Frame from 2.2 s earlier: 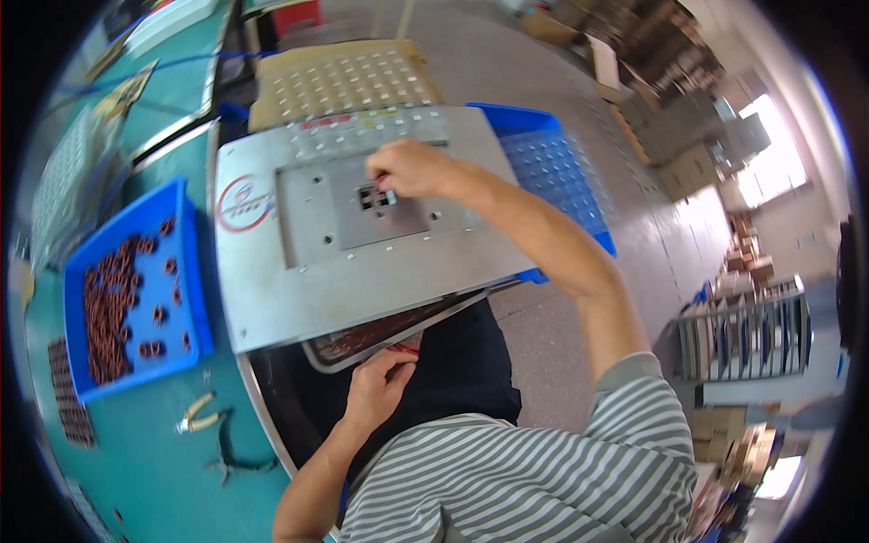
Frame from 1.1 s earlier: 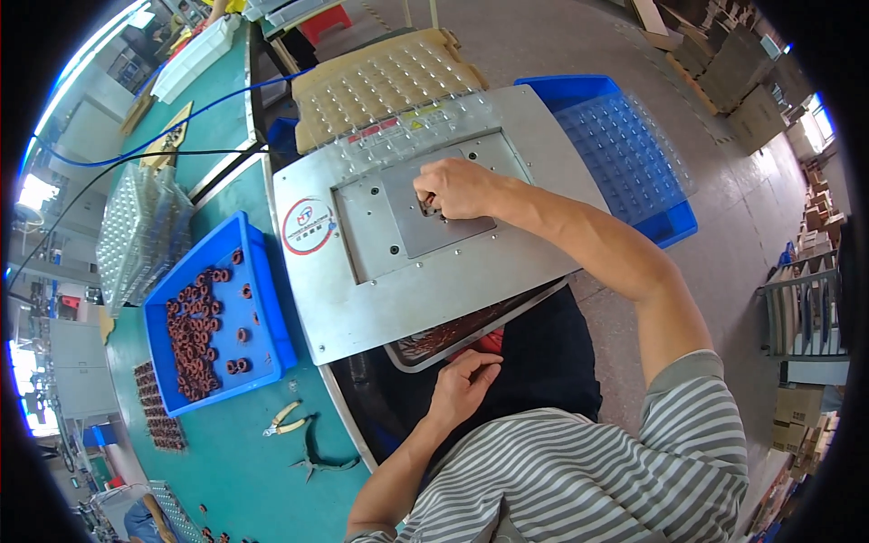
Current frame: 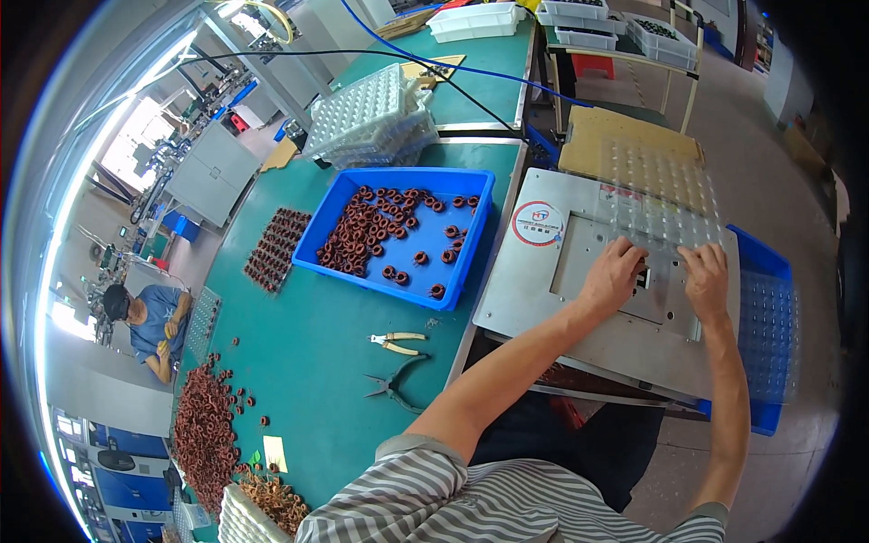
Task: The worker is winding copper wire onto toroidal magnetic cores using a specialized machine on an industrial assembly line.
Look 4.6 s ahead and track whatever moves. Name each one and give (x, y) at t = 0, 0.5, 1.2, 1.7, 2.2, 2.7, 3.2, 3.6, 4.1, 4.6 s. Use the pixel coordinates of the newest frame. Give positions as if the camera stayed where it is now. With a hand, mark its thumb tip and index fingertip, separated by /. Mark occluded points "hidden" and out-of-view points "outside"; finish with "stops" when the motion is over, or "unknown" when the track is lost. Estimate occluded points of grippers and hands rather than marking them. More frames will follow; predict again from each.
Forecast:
copper-wound toroidal coil: (635, 270) (608, 255) (602, 251) (614, 254) (618, 254) (617, 253) (618, 255) (606, 250) hidden hidden
clear plastic blister tray: (659, 197) (717, 273) (773, 337) (780, 335) hidden hidden hidden hidden hidden hidden
stack of clear blister trays: (767, 337) (767, 337) (767, 337) (780, 347) (806, 339) (799, 346) (801, 336) (792, 313) (770, 332) (769, 329)
left hand: (640, 267)/(645, 255) (624, 254)/(629, 243) (617, 250)/(615, 240) (627, 253)/(627, 242) (629, 256)/(630, 245) (629, 254)/(628, 244) (630, 257)/(630, 246) (620, 252)/(620, 240) (589, 229)/(589, 218) (361, 269)/(328, 264)
right hand: (692, 266)/(685, 250) (747, 348)/(746, 329) (774, 404)/(773, 391) (796, 381)/(812, 378) (808, 378)/(827, 361) (808, 377)/(820, 386) (787, 361)/(817, 359) (786, 354)/(812, 350) (785, 396)/(793, 399) (791, 362)/(802, 354)

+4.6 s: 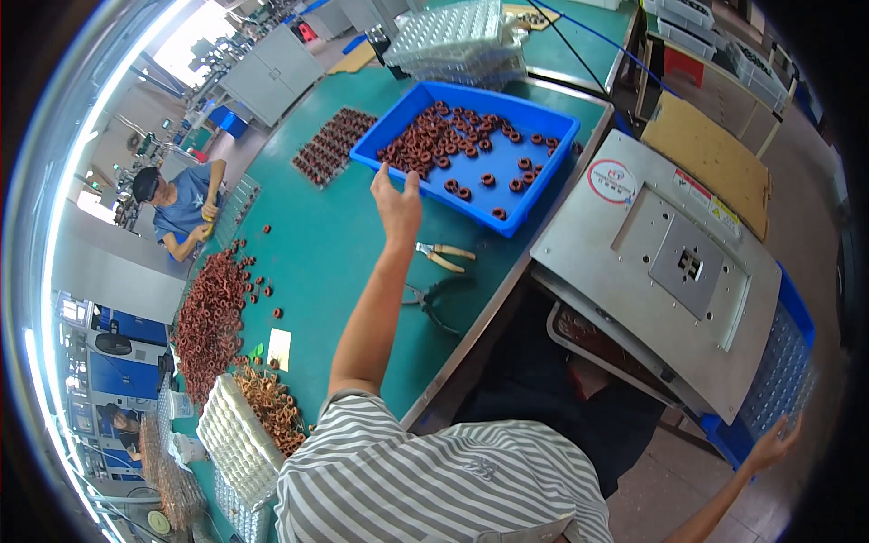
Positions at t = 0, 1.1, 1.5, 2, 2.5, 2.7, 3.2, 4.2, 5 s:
stack of clear blister trays: (779, 373) (788, 391) stops
blue bin of copper coils: (466, 153) (485, 162) (489, 170) (487, 173) (474, 174) (468, 169) (459, 171) (469, 170) (475, 170)
left hand: (420, 171)/(387, 160) (522, 199)/(504, 215) (508, 191)/(486, 210) (502, 215)/(485, 217) (475, 237)/(467, 231) (471, 238)/(465, 233) (455, 249)/(450, 249) (477, 236)/(468, 232) (479, 231)/(471, 228)
right hand: (789, 417)/(800, 413) (724, 318)/(731, 304) (727, 338)/(734, 327) (711, 361)/(712, 348) (685, 383)/(689, 378) (681, 389)/(684, 384) (678, 392)/(681, 384) (685, 366)/(688, 363) (686, 377)/(689, 372)

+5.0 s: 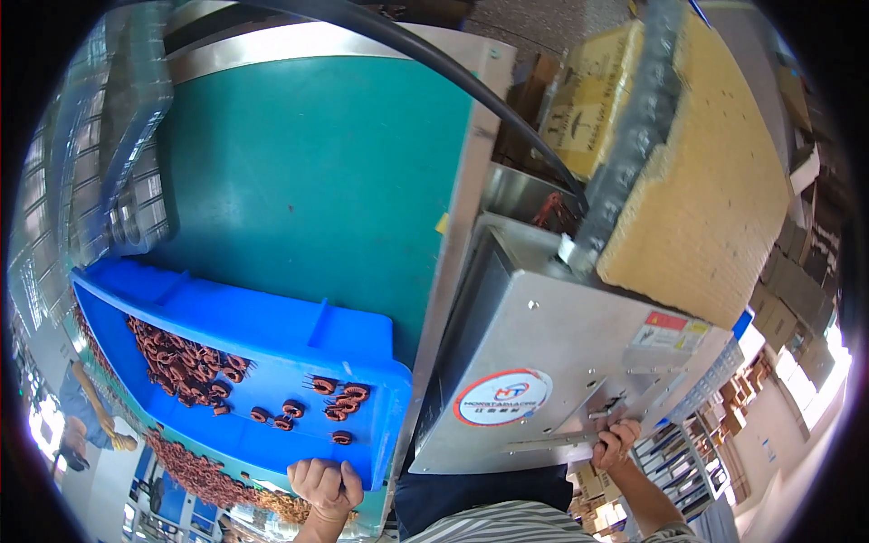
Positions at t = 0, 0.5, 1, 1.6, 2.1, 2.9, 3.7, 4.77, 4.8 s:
blue bin of copper coils: (244, 380) (247, 373) (192, 327) (191, 295) (178, 277) (194, 347) (199, 383) (204, 333) (198, 334)
red plastic stool: hidden hidden (584, 459) (501, 412) (507, 412) (497, 390) (506, 399) (519, 384) (526, 385)
left hand: (341, 465)/(338, 481) (326, 458)/(323, 464) (292, 440)/(277, 415) (318, 453)/(270, 397) (314, 413)/(258, 381) (350, 443)/(304, 431) (358, 457)/(321, 447) (324, 430)/(278, 428) (325, 428)/(278, 426)
right hand: (598, 444)/(602, 435) (601, 438)/(607, 433) (567, 487)/(577, 487) (470, 435)/(469, 429) (483, 436)/(478, 428) (472, 430)/(468, 420) (475, 440)/(474, 429) (530, 431)/(527, 425) (542, 432)/(540, 427)

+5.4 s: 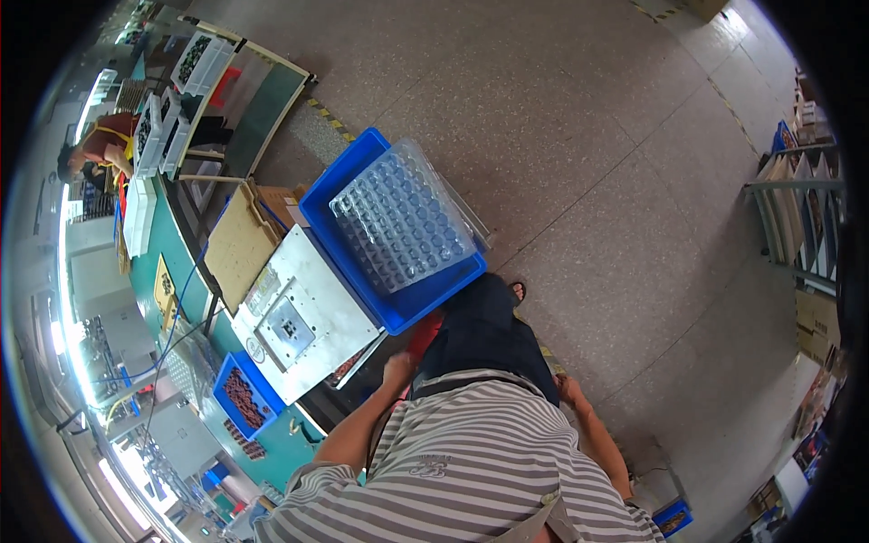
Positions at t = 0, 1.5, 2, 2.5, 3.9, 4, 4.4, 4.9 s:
copper-wound toroidal coil: hidden hidden hidden hidden (225, 195) (210, 191) (179, 161) (190, 112)
red plastic stool: (421, 342) (413, 438) stops
left hand: (408, 359)/(408, 359) (492, 139)/(486, 146) (319, 130)/(326, 136) (259, 162)/(267, 169) (224, 194)/(226, 196) (209, 190)/(211, 193) (177, 157)/(179, 166) (190, 108)/(193, 115)
right hand: (548, 377)/(549, 380) (536, 38)/(540, 44) (373, 27)/(378, 30) (275, 88)/(279, 87) (253, 144)/(251, 147) (238, 150)/(239, 151) (177, 157)/(184, 160) (187, 108)/(189, 119)

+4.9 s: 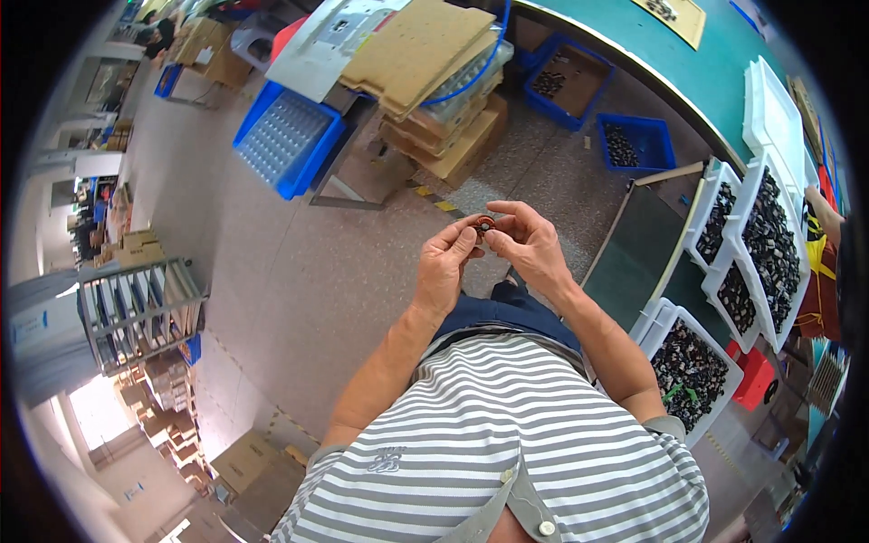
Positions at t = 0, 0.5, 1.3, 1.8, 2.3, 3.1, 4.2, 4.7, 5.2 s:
copper-wound toroidal coil: (485, 225) (336, 291) (214, 302) (170, 262) (165, 220) (182, 149) (263, 16) (267, 20) outside
left hand: (470, 230)/(482, 219) (330, 302)/(332, 283) (208, 304)/(214, 296) (170, 265)/(171, 258) (164, 220)/(168, 216) (182, 147)/(186, 145) (263, 16)/(269, 16) (268, 19)/(272, 19) outside
right hand: (489, 232)/(489, 210) (336, 291)/(333, 274) (217, 299)/(221, 294) (169, 258)/(172, 256) (164, 219)/(169, 216) (214, 130)/(219, 129) outside outside (282, 2)/outside

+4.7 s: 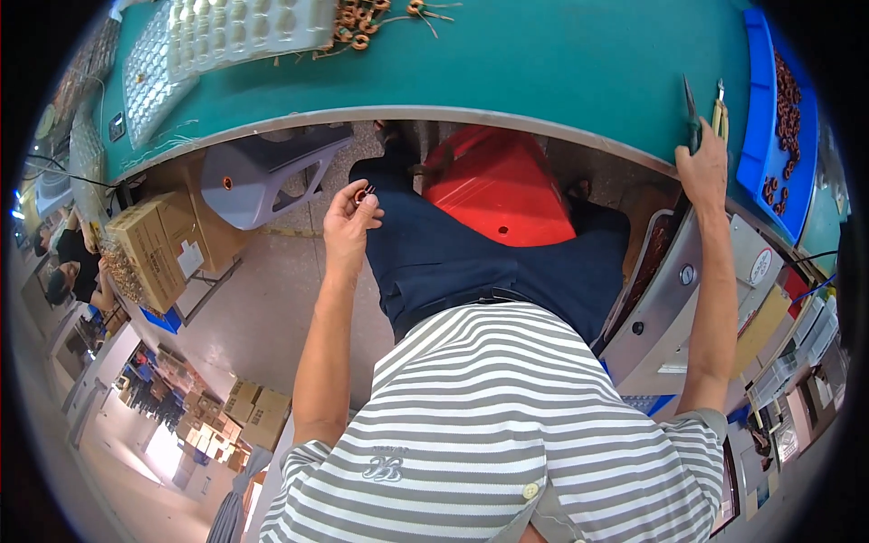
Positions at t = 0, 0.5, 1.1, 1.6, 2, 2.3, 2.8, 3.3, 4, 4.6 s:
copper-wound toroidal coil: (364, 197) (396, 144) (424, 149) (457, 181) (457, 189) (463, 196) (464, 209) (442, 202) hidden hidden
dark green-handled pliers: (693, 119) (500, 172) (469, 175) (504, 207) (505, 208) (507, 214) (510, 221) (533, 190) (628, 36) (628, 36)
left hand: (375, 198)/(371, 183) (409, 154)/(404, 130) (436, 159)/(429, 142) (464, 193)/(466, 171) (462, 199)/(469, 179) (472, 208)/(479, 188) (479, 224)/(483, 211) (461, 214)/(462, 194) (430, 192)/(435, 174) (432, 197)/(431, 192)
right hand: (685, 144)/(697, 117) (519, 205)/(502, 164) (478, 197)/(473, 177) (512, 230)/(506, 205) (511, 228)/(504, 199) (514, 234)/(506, 207) (519, 240)/(507, 218) (546, 214)/(528, 186) (435, 202)/(439, 183) (437, 198)/(442, 184)

